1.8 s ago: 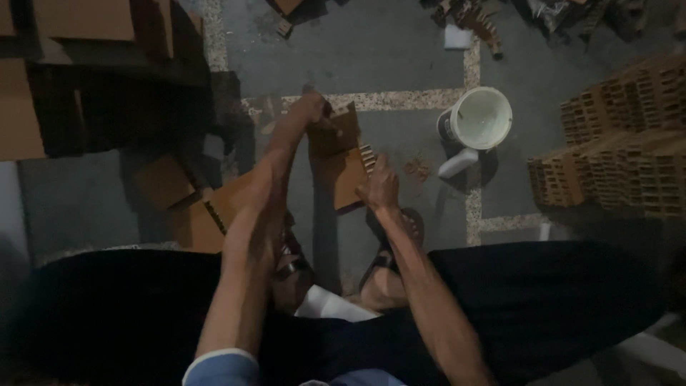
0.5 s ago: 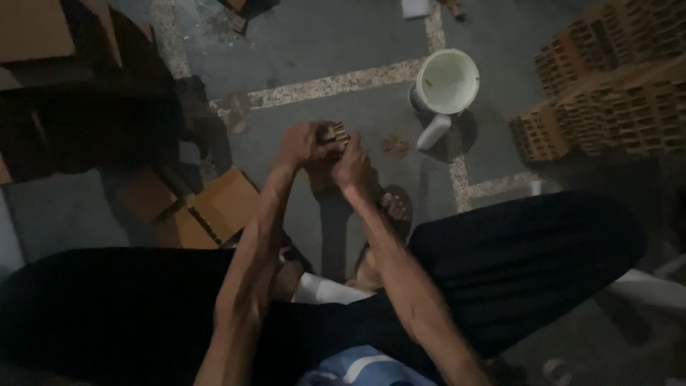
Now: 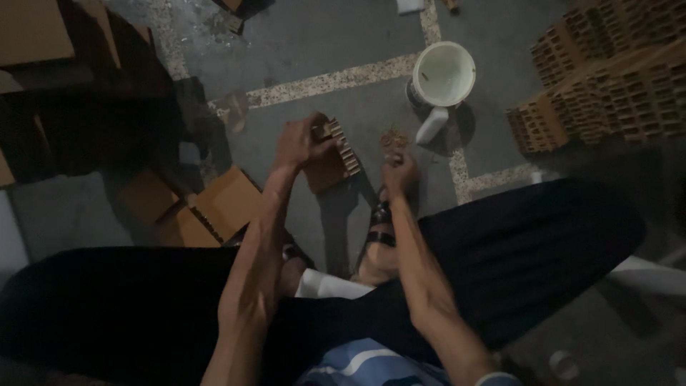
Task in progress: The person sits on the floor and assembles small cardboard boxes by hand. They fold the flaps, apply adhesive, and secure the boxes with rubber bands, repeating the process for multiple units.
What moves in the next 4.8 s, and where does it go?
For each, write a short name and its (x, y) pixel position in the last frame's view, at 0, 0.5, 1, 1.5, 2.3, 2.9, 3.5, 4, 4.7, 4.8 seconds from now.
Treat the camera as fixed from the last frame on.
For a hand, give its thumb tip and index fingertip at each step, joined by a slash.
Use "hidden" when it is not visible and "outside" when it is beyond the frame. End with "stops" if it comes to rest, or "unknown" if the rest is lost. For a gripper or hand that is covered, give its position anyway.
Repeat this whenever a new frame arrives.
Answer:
thin rubber band: hidden hidden (397, 147) (347, 140) (344, 140) (334, 137) hidden hidden hidden hidden
left hand: (335, 143)/(325, 122) (335, 146)/(324, 130) (337, 144)/(328, 125) (330, 137)/(330, 121) (344, 140)/(329, 123) (341, 139)/(329, 125) (339, 139)/(327, 122) (342, 143)/(331, 128) (313, 143)/(300, 124) (298, 144)/(284, 128)
right hand: (389, 160)/(394, 153) (385, 154)/(388, 151) (396, 139)/(393, 139) (348, 135)/(344, 140) (351, 137)/(349, 138) (347, 138)/(348, 129) (337, 178)/(356, 137) (346, 147)/(339, 112) (330, 158)/(338, 125) (326, 162)/(339, 127)

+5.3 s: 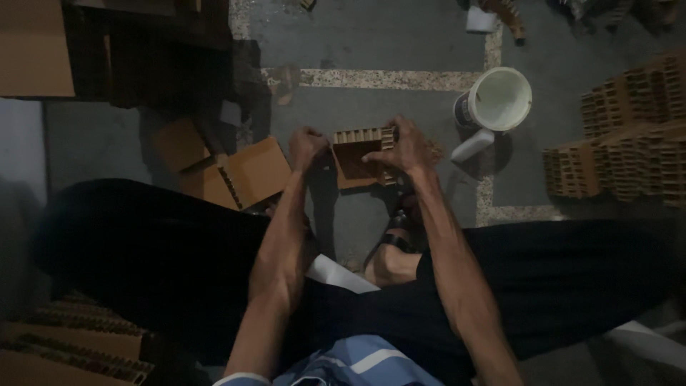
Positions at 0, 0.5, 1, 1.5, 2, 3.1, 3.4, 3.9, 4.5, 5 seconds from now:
honeycomb cardboard corner box: (363, 157) (364, 157) (366, 150) (364, 142) (362, 142) (372, 164) stops
thin rubber band: (334, 157) hidden hidden hidden (362, 126) (386, 147) (398, 148) (394, 149) stops
left hand: (325, 137)/(316, 133) (326, 146)/(323, 154) (396, 177)/(372, 150) (372, 177)/(366, 154) (331, 126)/(344, 127) (351, 135)/(365, 138) (360, 139)/(365, 138) (359, 140)/(357, 128) (357, 142)/(355, 138) (353, 142)/(355, 135)
right hand: (366, 160)/(389, 128) (366, 158)/(390, 127) (367, 151)/(398, 131) (370, 140)/(401, 133) (404, 133)/(391, 121) (433, 180)/(489, 73) (461, 173)/(523, 65) (472, 165)/(521, 66) (465, 159)/(492, 66) (455, 163)/(484, 67)

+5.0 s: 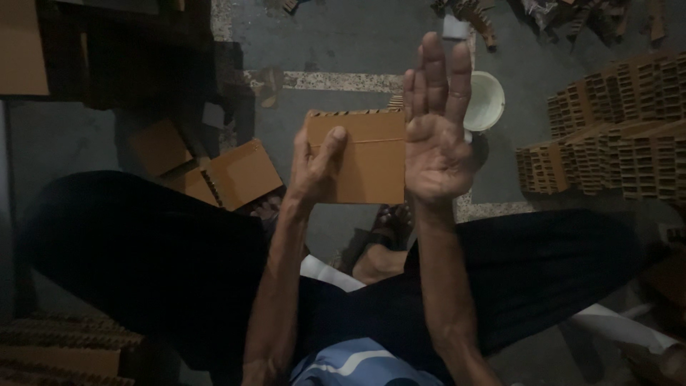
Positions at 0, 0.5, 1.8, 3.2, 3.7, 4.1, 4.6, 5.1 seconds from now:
honeycomb cardboard corner box: (361, 155) (348, 144) (372, 158) (367, 155) (374, 150) (381, 161) (391, 173) (404, 184)
thin rubber band: (375, 140) (358, 132) (384, 137) (378, 148) (377, 148) (385, 167) (395, 180) (413, 183)
left hand: (340, 130)/(341, 126) (317, 120)/(328, 116) (348, 138)/(352, 135) (341, 129)/(347, 130) (335, 126)/(344, 126) (341, 137)/(347, 135) (352, 152)/(359, 140) (374, 158)/(374, 156)
right hand: (439, 145)/(464, 54) (429, 154)/(451, 67) (454, 112)/(493, 22) (437, 202)/(466, 109) (498, 201)/(530, 110) (449, 159)/(465, 90) (480, 139)/(497, 84) (514, 116)/(537, 61)

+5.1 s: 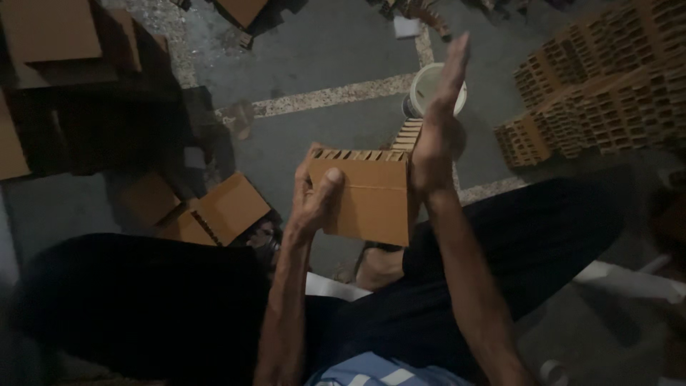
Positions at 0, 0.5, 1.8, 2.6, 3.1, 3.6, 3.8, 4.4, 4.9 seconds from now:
honeycomb cardboard corner box: (367, 191) (365, 189) (349, 176) (348, 180) (352, 186) (342, 175) (340, 168) (347, 174) (346, 172)
thin rubber band: (375, 188) (373, 186) (358, 175) (352, 181) (346, 174) (340, 169) (325, 157) (345, 167) (346, 165)
left hand: (334, 171)/(338, 167) (333, 169)/(335, 167) (313, 157)/(318, 152) (308, 164)/(319, 160) (317, 165)/(326, 163) (289, 158)/(311, 151) (272, 162)/(304, 146) (281, 156)/(313, 141) (282, 156)/(313, 138)
right hand: (450, 108)/(463, 53) (433, 117)/(453, 68) (396, 149)/(410, 115) (417, 150)/(422, 92) (406, 162)/(414, 97) (404, 149)/(422, 102) (486, 157)/(465, 106) (391, 208)/(406, 138) (391, 205)/(414, 137)

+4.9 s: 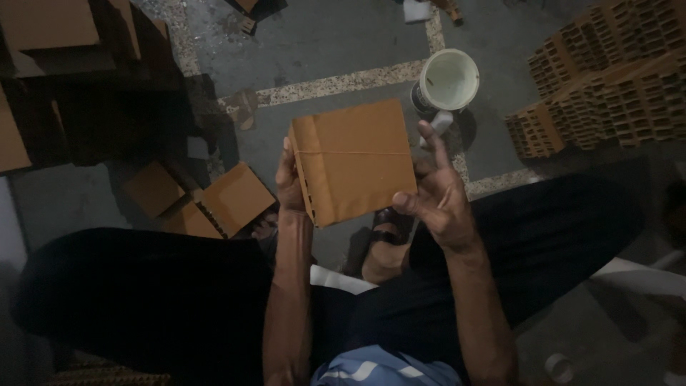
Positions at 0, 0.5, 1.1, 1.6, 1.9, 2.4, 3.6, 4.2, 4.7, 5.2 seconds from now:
honeycomb cardboard corner box: (352, 161) (352, 157) (351, 155) (351, 156) (350, 158) (336, 131) (365, 124) hidden hidden hidden
honeycomb cardboard corner box: (247, 5) (247, 5) (247, 5) (247, 5) (247, 5) (247, 5) (247, 5) (247, 5) outside (281, 34)
thin rubber band: (352, 153) (351, 149) (351, 146) (351, 149) (349, 152) hidden (372, 107) hidden hidden hidden
left hand: (286, 144)/(319, 125) (285, 144)/(319, 126) (286, 143)/(319, 127) (286, 145)/(320, 128) (283, 146)/(317, 128) (281, 140)/(303, 122) (240, 129)/(252, 123) (279, 124)/(290, 124) (293, 119)/(300, 122) (285, 119)/(294, 123)
right hand: (396, 195)/(422, 125) (398, 193)/(428, 126) (387, 201)/(427, 134) (387, 202)/(424, 138) (407, 185)/(438, 132) (405, 176)/(449, 129) (407, 132)/(412, 132) outside outside unknown

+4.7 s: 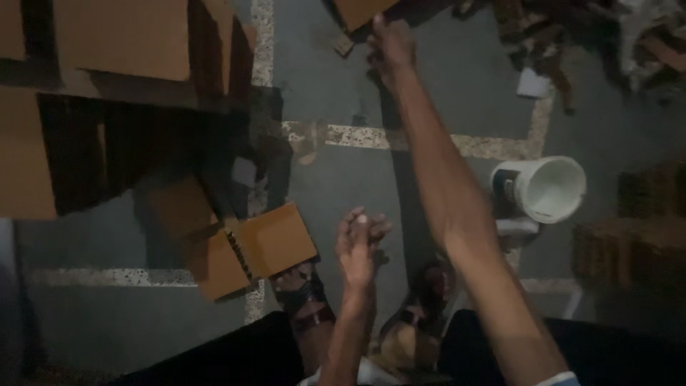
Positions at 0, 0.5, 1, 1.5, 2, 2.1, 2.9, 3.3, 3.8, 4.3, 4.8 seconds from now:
honeycomb cardboard corner box: (362, 11) (371, 123) (379, 219) (373, 229) (369, 230) (370, 228) (372, 221) (381, 243) (383, 249) (383, 256) (384, 265)
left hand: (362, 220)/(361, 212) (352, 218)/(354, 211) (348, 240)/(325, 238) (356, 255)/(336, 237) (362, 260)/(344, 241) (363, 261)/(344, 241) (355, 173)/(364, 157) (369, 214)/(384, 191) (377, 219)/(393, 198) (389, 230)/(393, 206) (387, 230)/(382, 210)

